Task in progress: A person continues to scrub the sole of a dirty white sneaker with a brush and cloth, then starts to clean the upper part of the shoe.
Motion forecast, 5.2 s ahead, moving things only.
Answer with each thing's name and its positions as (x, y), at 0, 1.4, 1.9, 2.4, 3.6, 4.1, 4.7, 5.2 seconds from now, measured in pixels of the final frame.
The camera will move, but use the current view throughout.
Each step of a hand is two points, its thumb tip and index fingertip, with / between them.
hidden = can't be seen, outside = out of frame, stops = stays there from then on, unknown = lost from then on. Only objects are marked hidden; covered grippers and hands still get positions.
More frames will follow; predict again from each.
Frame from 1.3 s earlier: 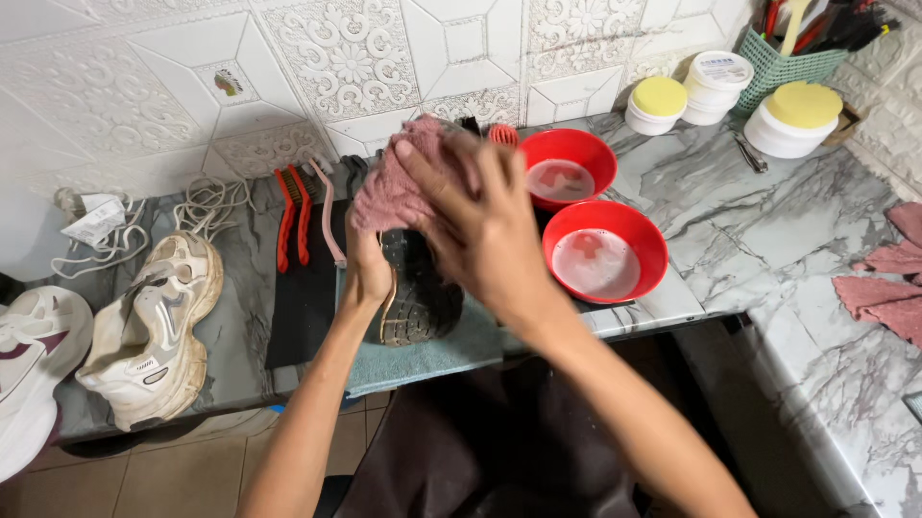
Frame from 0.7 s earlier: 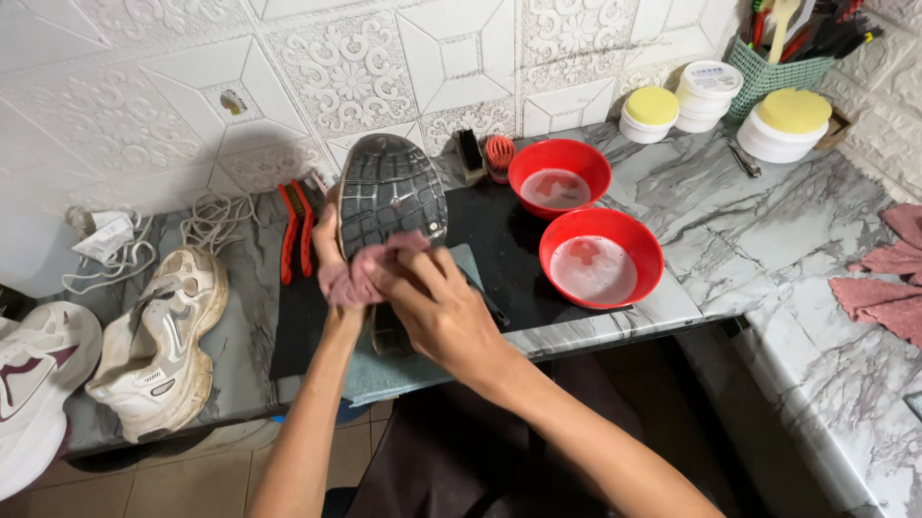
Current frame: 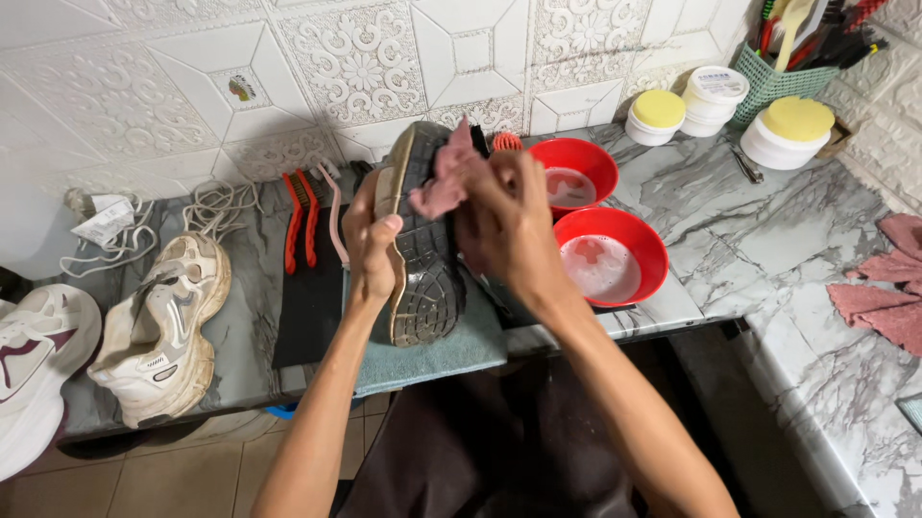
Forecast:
pink cloth: (449, 176) (431, 278) (430, 271) (495, 169) (482, 143) (511, 105) (447, 146) (442, 188)
left hand: (405, 228)/(407, 176) (385, 224)/(380, 170) (392, 213)/(393, 168) (370, 229)/(380, 206) (393, 241)/(392, 204) (416, 259)/(422, 203) (423, 209)/(433, 188) (391, 223)/(396, 177)
right hand: (469, 199)/(464, 193) (459, 290)/(435, 289) (451, 286)/(423, 280) (512, 201)/(499, 180) (508, 161)/(486, 146) (515, 133)/(513, 156) (465, 184)/(441, 154) (462, 228)/(433, 225)

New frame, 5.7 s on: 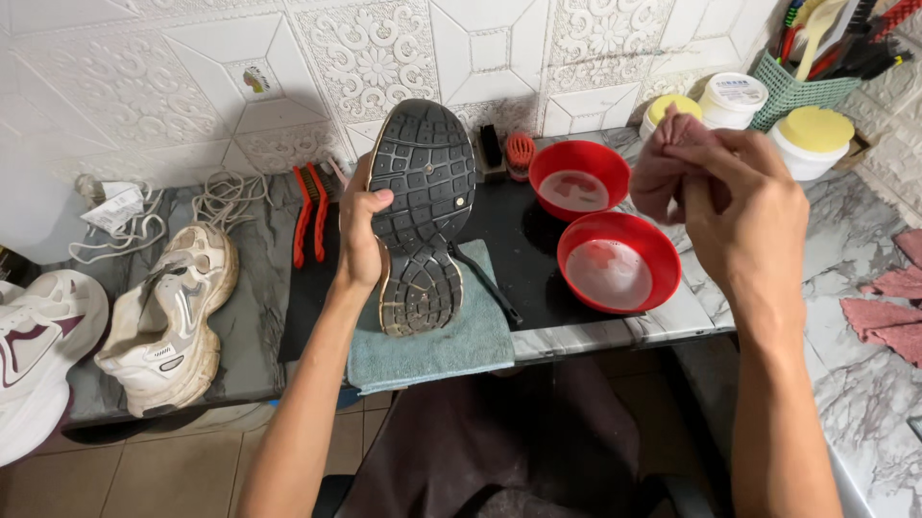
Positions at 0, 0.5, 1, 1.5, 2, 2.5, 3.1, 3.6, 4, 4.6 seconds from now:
sneaker with black sole: (422, 216) (426, 226) (423, 226) (423, 223) (444, 235) (480, 251) (461, 239) (468, 250) (466, 256) (439, 239)
pink cloth: (668, 165) (697, 241) stops
black long-handled brush: (487, 285) (473, 265) (558, 125) (609, 168) (647, 234) (528, 249) (501, 248) (493, 261) (495, 239) (558, 163)
left hand: (382, 200)/(402, 149) (401, 211)/(406, 163) (429, 235)/(410, 176) (427, 230)/(408, 192) (409, 212)/(409, 244) (465, 225)/(464, 244) (432, 219)/(438, 233) (439, 219)/(447, 243) (434, 217)/(441, 253) (391, 218)/(414, 203)
right hand: (700, 183)/(675, 154) (472, 283)/(491, 275) (577, 155)/(586, 145) (635, 187)/(632, 166) (689, 254)/(672, 231) (536, 268)/(545, 263) (513, 258)/(522, 257) (497, 270)/(509, 266) (503, 259)/(509, 252) (570, 181)/(577, 155)

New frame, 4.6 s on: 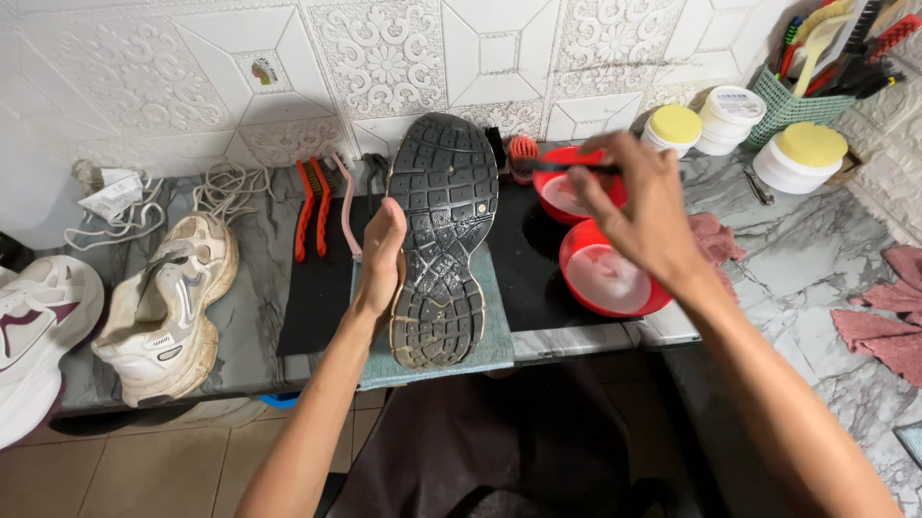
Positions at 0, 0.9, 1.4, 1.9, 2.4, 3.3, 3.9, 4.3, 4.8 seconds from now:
sneaker with black sole: (441, 239) (442, 228) (467, 236) (474, 241) (474, 244) (455, 230) (452, 232) (425, 230) (418, 224)
black long-handled brush: (565, 167) (642, 245) (572, 254) (498, 264) (491, 269) (491, 307) (491, 267) (604, 153) (613, 186)
left hand: (394, 216)/(417, 203) (401, 202)/(398, 236) (441, 213)/(440, 244) (447, 215)/(462, 218) (447, 213)/(460, 209) (418, 213)/(437, 223) (409, 214)/(432, 214) (382, 213)/(397, 200) (366, 202)/(376, 227)
right hand: (575, 185)/(582, 160) (680, 265)/(649, 238) (590, 279)/(588, 277) (505, 296)/(502, 287) (499, 292)/(495, 281) (489, 336)/(478, 328) (496, 287)/(524, 281) (621, 180)/(615, 155) (631, 200)/(626, 190)

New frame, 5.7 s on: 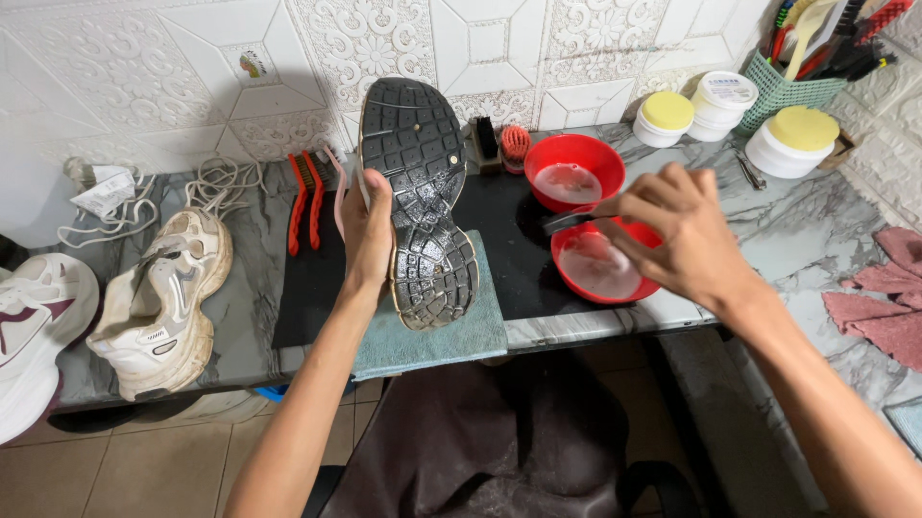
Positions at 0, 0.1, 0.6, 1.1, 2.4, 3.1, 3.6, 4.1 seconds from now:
sneaker with black sole: (419, 201) (426, 202) (415, 200) (436, 207) (379, 189) (353, 193) stops
black long-handled brush: (588, 216) (524, 251) (468, 241) (460, 258) (478, 257) (487, 238) (484, 238) (463, 254)
left hand: (375, 183)/(388, 202) (384, 186)/(405, 186) (374, 184)/(388, 207) (415, 181)/(420, 209) (332, 202)/(341, 185) (316, 230)/(302, 205) (314, 233)/(305, 208) (321, 223)/(306, 192)
right hand: (609, 239)/(605, 227) (545, 276)/(540, 262) (477, 261)/(488, 251) (459, 283)/(469, 274) (482, 278)/(491, 270) (489, 257)/(496, 253) (487, 251)/(496, 249) (463, 271)/(474, 269)

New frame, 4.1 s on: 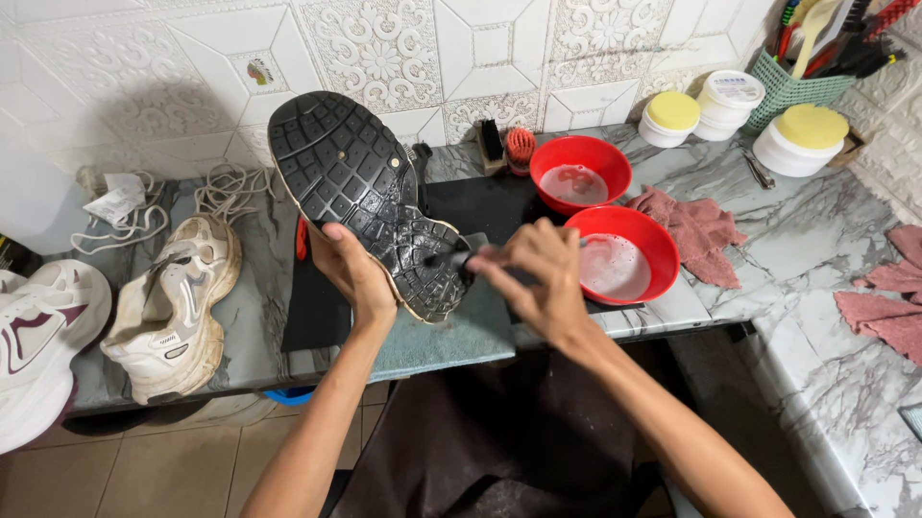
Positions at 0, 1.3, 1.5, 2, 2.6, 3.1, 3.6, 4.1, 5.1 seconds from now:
sneaker with black sole: (366, 203) (395, 202) (405, 204) (402, 199) (450, 202) (439, 209) (429, 202) (425, 200) (364, 185)
black long-handled brush: (473, 258) (596, 178) (604, 178) (640, 241) (487, 285) (482, 287) (483, 289) (489, 300) (466, 279)
left hand: (331, 228)/(316, 197) (353, 219)/(352, 196) (362, 211)/(371, 193) (360, 182)/(358, 222) (424, 164)/(420, 207) (408, 165)/(405, 216) (395, 159)/(394, 210) (389, 158)/(406, 193) (311, 160)/(336, 157)
right hand: (472, 274)/(484, 273) (617, 190)/(602, 187) (624, 189)/(615, 188) (674, 264)/(653, 241) (487, 310)/(492, 305) (494, 311)/(495, 301) (489, 309)/(494, 301) (477, 321)/(494, 320) (477, 303)/(476, 305)

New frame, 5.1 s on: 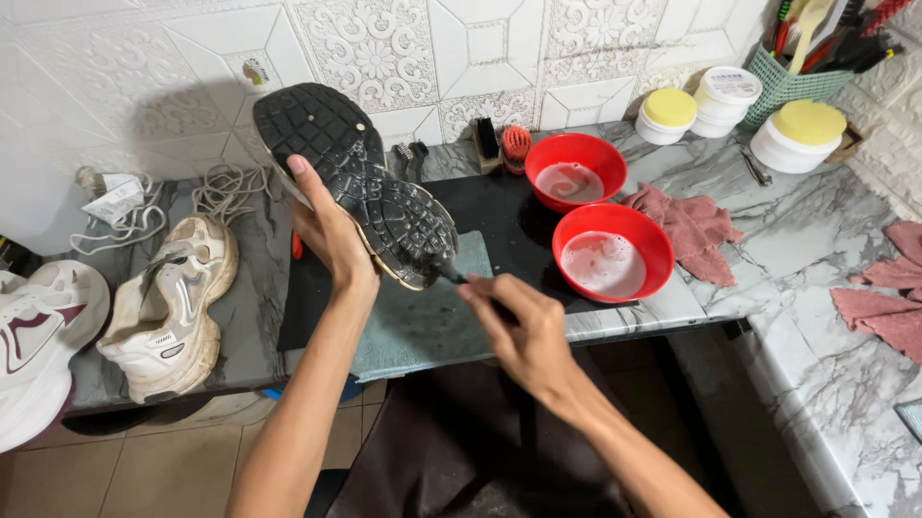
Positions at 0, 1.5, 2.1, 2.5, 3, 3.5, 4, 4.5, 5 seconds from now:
sneaker with black sole: (353, 184) (333, 183) (358, 184) (381, 193) (392, 204) (415, 213) (419, 220) (400, 210) (368, 201)
black long-handled brush: (455, 278) (458, 287) (436, 297) (461, 263) (472, 255) (469, 251) (473, 220) (579, 172) (626, 242)
left hand: (298, 160)/(325, 157) (271, 157)/(303, 145) (296, 158)/(322, 152) (328, 164)/(333, 156) (352, 174)/(359, 169) (377, 188)/(398, 200) (391, 184)/(393, 231) (363, 188)/(378, 196) (345, 191)/(336, 218)
right hand: (466, 301)/(465, 304) (474, 306)/(472, 305) (449, 307)/(444, 307) (478, 275)/(481, 281) (485, 271)/(479, 263) (480, 265)/(474, 258) (481, 237)/(488, 227) (600, 182)/(590, 176) (648, 252)/(635, 232)

